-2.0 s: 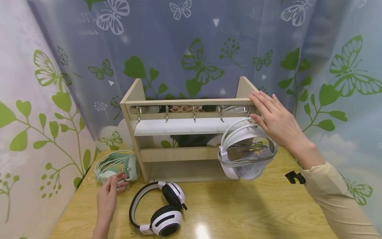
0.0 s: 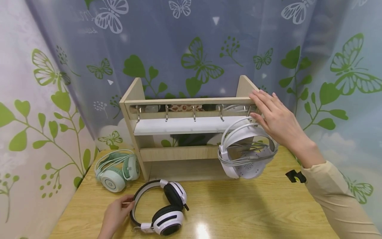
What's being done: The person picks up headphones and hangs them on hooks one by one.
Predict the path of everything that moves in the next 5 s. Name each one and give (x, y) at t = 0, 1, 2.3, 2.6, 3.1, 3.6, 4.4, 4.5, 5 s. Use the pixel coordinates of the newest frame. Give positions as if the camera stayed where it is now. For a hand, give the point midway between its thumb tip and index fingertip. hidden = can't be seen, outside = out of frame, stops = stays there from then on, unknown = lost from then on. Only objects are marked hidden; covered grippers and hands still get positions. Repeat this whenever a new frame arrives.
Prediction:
black and white headphones: (160, 206) (163, 202) (166, 200) (167, 199) (168, 200) (171, 200) stops
left hand: (138, 196) (143, 183) (148, 176) (149, 177) (149, 181) (152, 177) (156, 176) stops

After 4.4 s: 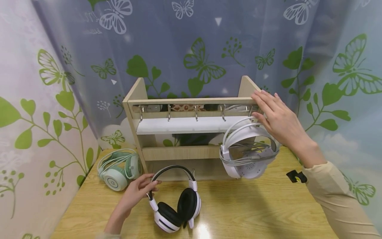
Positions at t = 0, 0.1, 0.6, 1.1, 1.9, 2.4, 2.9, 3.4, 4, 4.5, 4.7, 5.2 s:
black and white headphones: (175, 199) (175, 199) (175, 198) (176, 198) (178, 196) (179, 190) (179, 184) (181, 180) (183, 175) (184, 170) (185, 168) (184, 166)
left hand: (158, 175) (158, 176) (159, 177) (161, 176) (164, 172) (164, 166) (164, 160) (167, 156) (169, 149) (170, 143) (171, 142) (170, 140)

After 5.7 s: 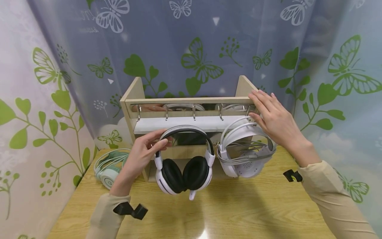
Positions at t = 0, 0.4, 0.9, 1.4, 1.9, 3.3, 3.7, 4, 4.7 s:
black and white headphones: (184, 161) (186, 159) (188, 156) (189, 154) (191, 152) (192, 148) stops
left hand: (170, 135) (171, 132) (173, 130) (175, 127) (176, 126) (176, 125) (177, 125) (176, 125) (174, 126)

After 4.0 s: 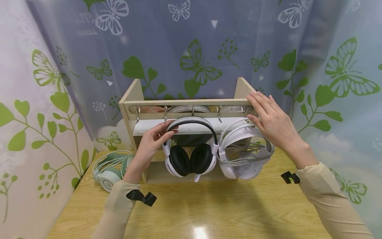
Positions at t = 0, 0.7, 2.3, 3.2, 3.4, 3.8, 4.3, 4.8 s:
left hand: (175, 127) (173, 128) (137, 135) (120, 152) (121, 156) (122, 163) (123, 168) (122, 169)

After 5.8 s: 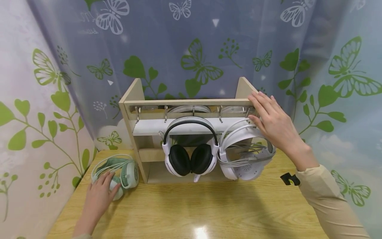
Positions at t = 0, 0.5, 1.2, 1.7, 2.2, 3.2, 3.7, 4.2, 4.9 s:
mint green headphones: (115, 176) (114, 180) (114, 184) stops
left hand: (122, 175) (122, 179) (122, 184) (120, 185) (109, 178) (93, 179) (94, 182) (99, 178) (96, 171)

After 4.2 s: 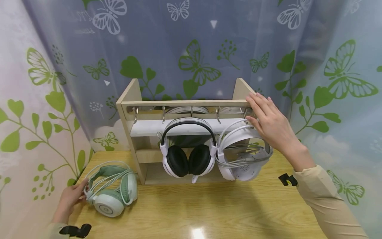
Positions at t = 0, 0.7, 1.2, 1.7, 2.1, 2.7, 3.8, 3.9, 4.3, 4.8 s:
mint green headphones: (112, 189) (112, 187) (114, 187) (115, 188) (113, 188) (108, 190) (101, 190) (100, 190) (99, 190) (102, 187)
left hand: (95, 179) (92, 173) (94, 173) (95, 174) (93, 172) (91, 170) (80, 169) (79, 169) (78, 167) (80, 165)

